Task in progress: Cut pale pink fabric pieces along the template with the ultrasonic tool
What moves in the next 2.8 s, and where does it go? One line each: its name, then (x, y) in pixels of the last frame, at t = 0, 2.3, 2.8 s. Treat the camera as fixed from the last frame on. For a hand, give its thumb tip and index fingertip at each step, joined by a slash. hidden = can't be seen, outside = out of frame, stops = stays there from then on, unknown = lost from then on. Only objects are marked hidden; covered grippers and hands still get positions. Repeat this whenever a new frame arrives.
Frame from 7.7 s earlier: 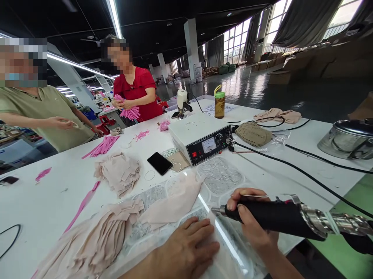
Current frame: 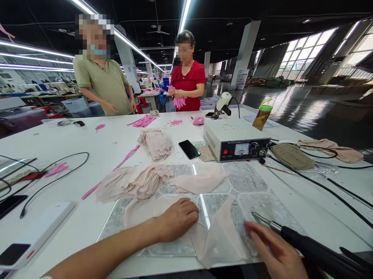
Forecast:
pale pink fabric piece: (207, 236) (164, 217) (162, 221)
left hand: (196, 217)/(195, 225) (127, 219)/(132, 225) (129, 234)/(131, 234)
right hand: (247, 235)/(240, 228) (194, 235)/(186, 238) unknown

